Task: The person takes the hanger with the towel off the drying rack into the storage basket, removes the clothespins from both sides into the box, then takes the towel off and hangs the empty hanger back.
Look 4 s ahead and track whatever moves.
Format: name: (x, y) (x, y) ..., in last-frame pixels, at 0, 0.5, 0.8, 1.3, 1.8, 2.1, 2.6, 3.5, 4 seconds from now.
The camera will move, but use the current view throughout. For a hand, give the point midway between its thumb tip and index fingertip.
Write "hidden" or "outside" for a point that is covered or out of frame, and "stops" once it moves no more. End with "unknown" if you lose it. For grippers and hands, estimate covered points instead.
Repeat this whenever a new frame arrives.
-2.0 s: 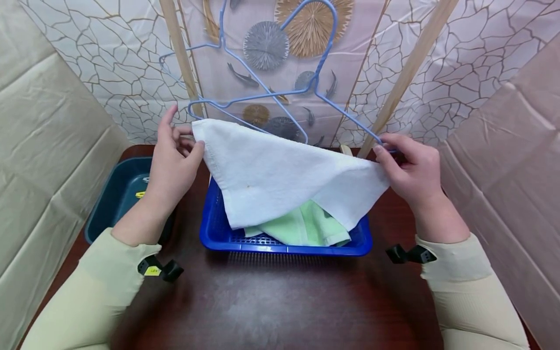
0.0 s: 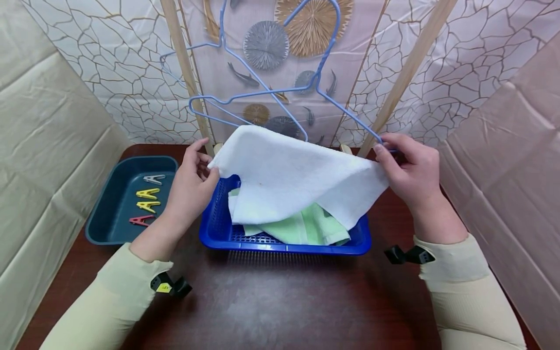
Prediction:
light blue wire hanger: (308, 111) (304, 114) (300, 115) (285, 125) (282, 125) (281, 123) stops
left hand: (219, 153) (225, 165) (227, 170) (230, 162) (234, 156) (237, 157) (237, 163) (241, 173) (246, 173)
right hand: (382, 144) (378, 146) (374, 147) (364, 152) (360, 152) stops

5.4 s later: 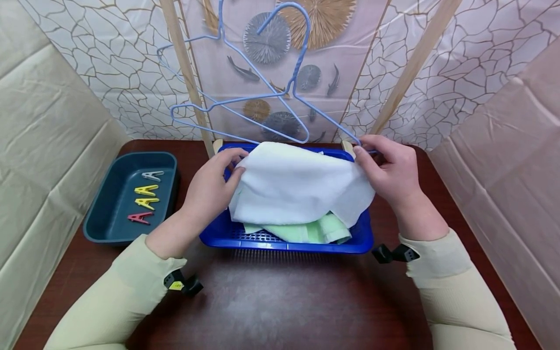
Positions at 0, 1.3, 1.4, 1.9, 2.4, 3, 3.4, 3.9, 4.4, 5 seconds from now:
white towel: (297, 184) (289, 204) stops
light blue wire hanger: (283, 119) (301, 116) (302, 116) (302, 117) (320, 104) (382, 69) (374, 76) (356, 57) (333, 54) (322, 69)
left hand: (253, 163) (243, 173) (244, 174) (243, 175) (230, 161) (206, 123) (200, 104) (200, 96) stops
right hand: (361, 146) (372, 150) (373, 151) (376, 152) (396, 143) (447, 127) (442, 127) (420, 105) (399, 97) (386, 105)

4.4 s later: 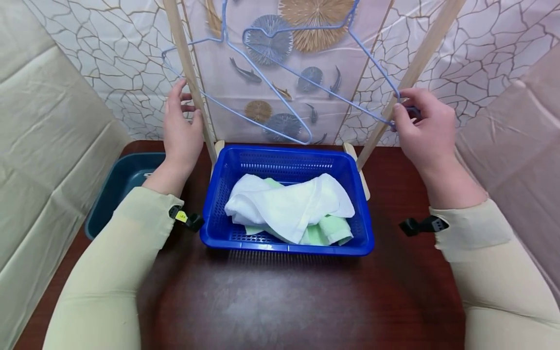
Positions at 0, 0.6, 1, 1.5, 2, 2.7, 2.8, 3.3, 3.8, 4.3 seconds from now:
light blue wire hanger: (335, 56) (324, 71) stops
left hand: (200, 94) (202, 96) (203, 105) (206, 117) (219, 138) (237, 174) (239, 177) unknown
right hand: (401, 100) (388, 107) (388, 107) (394, 108) (412, 116) (380, 154) (371, 161) (352, 179) (345, 182) unknown

